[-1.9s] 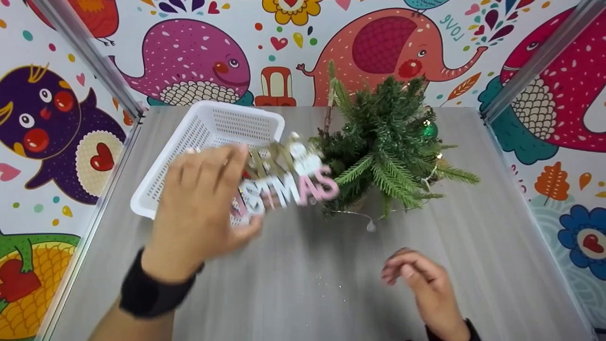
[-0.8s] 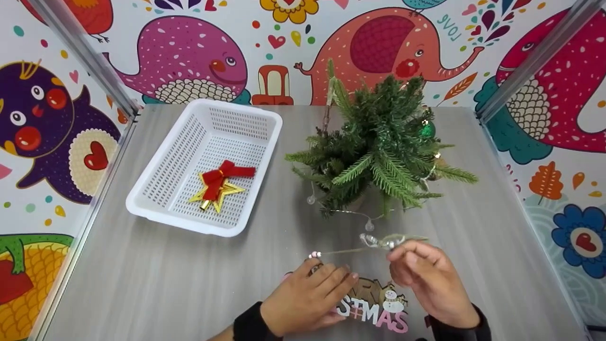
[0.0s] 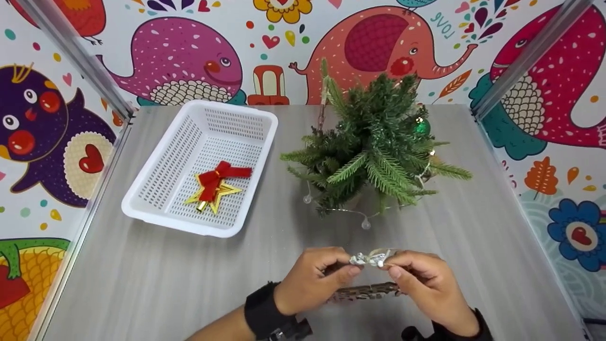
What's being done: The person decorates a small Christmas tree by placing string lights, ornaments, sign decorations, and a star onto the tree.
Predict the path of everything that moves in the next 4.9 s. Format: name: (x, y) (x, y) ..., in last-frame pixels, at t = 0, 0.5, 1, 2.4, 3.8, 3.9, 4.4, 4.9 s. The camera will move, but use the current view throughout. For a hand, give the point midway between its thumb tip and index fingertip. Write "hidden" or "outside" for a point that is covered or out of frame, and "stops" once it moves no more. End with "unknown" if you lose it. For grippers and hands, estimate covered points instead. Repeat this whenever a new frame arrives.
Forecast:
Merry Christmas hanging sign: (367, 291) (384, 256) (376, 210) (361, 222) stops
red ribbon bow: (220, 175) (220, 175) (220, 175) (220, 175) (220, 175) (227, 171) (226, 165) (220, 138)
left hand: (357, 277) (354, 234) (351, 167) (346, 176) (219, 167) (218, 170) (220, 167) (211, 141)
right hand: (387, 274) (415, 239) (414, 171) (399, 187) (446, 242) (443, 242) (434, 243) (438, 239)

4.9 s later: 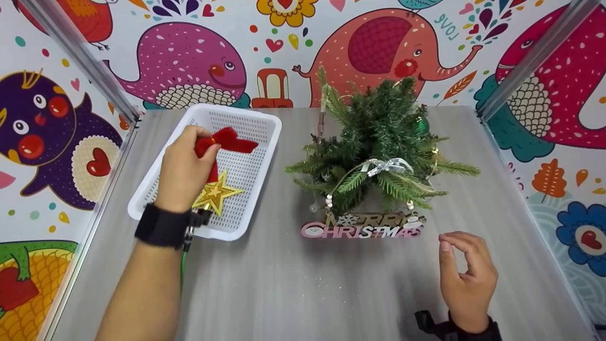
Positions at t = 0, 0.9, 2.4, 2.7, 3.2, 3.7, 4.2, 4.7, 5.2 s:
red ribbon bow: (223, 144) (360, 257) (373, 199) (374, 193) stops
left hand: (215, 145) (353, 259) (356, 199) (364, 202) (350, 205) (341, 212) (240, 150) (221, 172) (228, 195)
right hand: (442, 243) (363, 257) (397, 214) (394, 193) (398, 200) (404, 214) (454, 220) (451, 231) (454, 236)

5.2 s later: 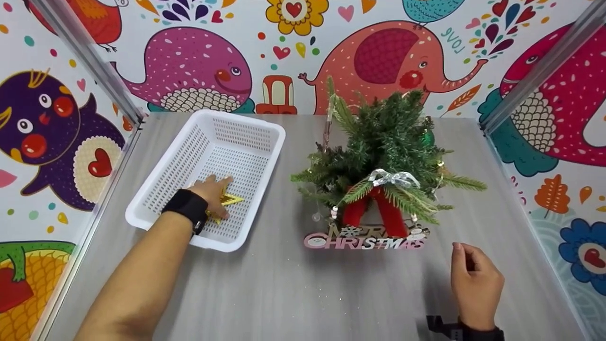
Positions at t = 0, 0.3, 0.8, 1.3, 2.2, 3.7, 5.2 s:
gold star tree topper: (221, 201) (218, 198) (223, 178) (237, 139) (398, 250) (442, 26) (417, 60)
left hand: (229, 200) (224, 202) (230, 185) (254, 138) (372, 238) (388, 72) (377, 95)
right hand: (456, 250) (457, 251) (453, 253) (432, 256) (384, 251) (422, 63) (406, 92)

